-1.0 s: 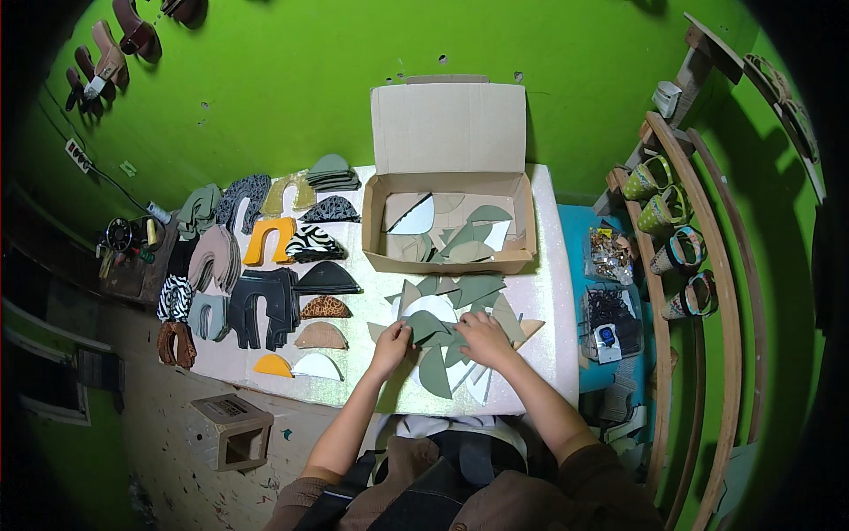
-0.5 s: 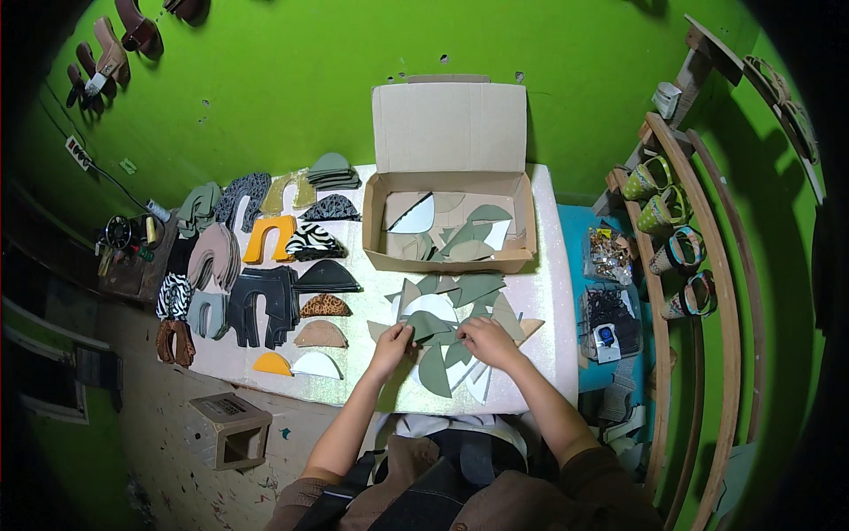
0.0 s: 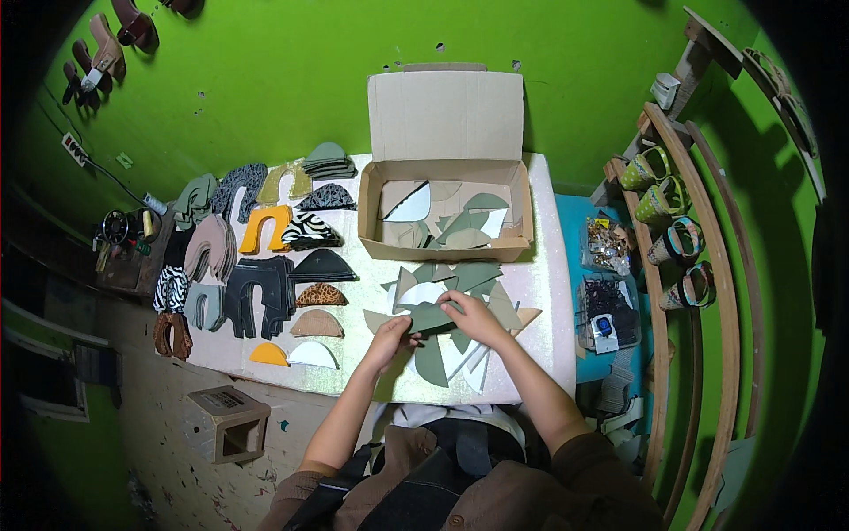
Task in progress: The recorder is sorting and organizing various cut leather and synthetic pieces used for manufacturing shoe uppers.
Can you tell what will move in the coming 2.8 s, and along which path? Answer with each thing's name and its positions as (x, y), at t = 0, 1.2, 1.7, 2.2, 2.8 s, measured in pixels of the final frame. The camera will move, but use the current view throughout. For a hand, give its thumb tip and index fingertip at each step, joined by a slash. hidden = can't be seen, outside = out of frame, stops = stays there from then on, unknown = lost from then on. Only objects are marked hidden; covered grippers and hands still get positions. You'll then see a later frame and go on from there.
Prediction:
bunch of green semicircular leather pieces: (427, 317) (402, 316) (339, 299) (319, 190) (333, 161)
left hand: (408, 318)/(418, 321) (386, 318)/(393, 317) (316, 301)/(323, 303) (296, 199)/(300, 202) (317, 167)/(315, 168)
right hand: (442, 311)/(440, 307) (416, 320)/(412, 314) (356, 300)/(355, 298) (334, 186)/(335, 181) (352, 160)/(349, 158)

